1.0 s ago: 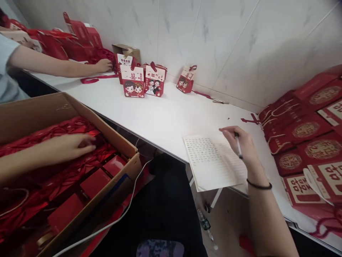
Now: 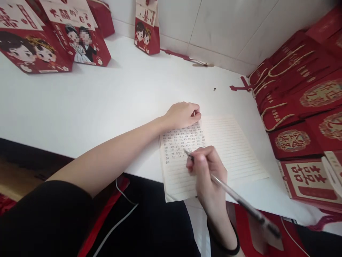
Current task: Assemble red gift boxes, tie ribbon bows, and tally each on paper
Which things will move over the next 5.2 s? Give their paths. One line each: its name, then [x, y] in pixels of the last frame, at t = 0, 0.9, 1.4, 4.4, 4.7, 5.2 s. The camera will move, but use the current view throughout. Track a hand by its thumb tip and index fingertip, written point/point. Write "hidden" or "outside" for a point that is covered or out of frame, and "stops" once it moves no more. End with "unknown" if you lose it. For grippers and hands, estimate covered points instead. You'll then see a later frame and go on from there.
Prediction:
clear pen with black grip: [230, 191] [220, 170] [223, 171] hidden [113, 189] [142, 186]
red gift box with two cartoon faces: [29, 43] [29, 43] [29, 43] [81, 110] [122, 154] [130, 156]
left hand: [198, 115]/[196, 120] [199, 115]/[198, 119] [199, 115]/[198, 119] [1, 36]/[12, 44] [71, 104]/[90, 120] [97, 110]/[110, 107]
right hand: [202, 155]/[196, 162] [181, 155]/[185, 173] [183, 154]/[187, 173] unknown

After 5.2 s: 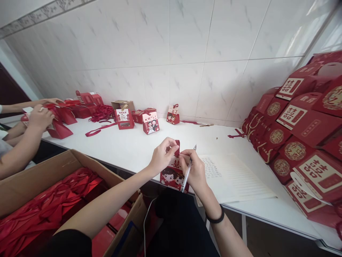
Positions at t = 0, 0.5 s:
clear pen with black grip: [189, 169] [211, 179]
left hand: [177, 146]/[177, 146] [174, 157]/[177, 141]
right hand: [182, 156]/[182, 156] [200, 161]/[201, 153]

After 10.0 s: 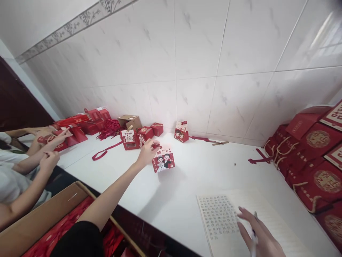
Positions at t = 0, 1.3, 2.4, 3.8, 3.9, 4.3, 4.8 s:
clear pen with black grip: [254, 239] [179, 188] [182, 187] [180, 180] [182, 181] [181, 186] [181, 194]
red gift box with bride and groom: [163, 159] [170, 193] [170, 192] [172, 193] [172, 193] [172, 198] [172, 203]
left hand: [159, 147]/[160, 145] [170, 175]/[172, 168] [169, 180]/[174, 169] [170, 178]/[168, 174] [170, 179]/[169, 175] [172, 180]/[171, 181] [171, 186]/[172, 189]
right hand: [241, 224]/[238, 208] [172, 178]/[173, 178] [175, 177]/[173, 177] [168, 172]/[171, 173] [168, 172]/[172, 173] [170, 174]/[172, 176] [170, 179]/[172, 182]

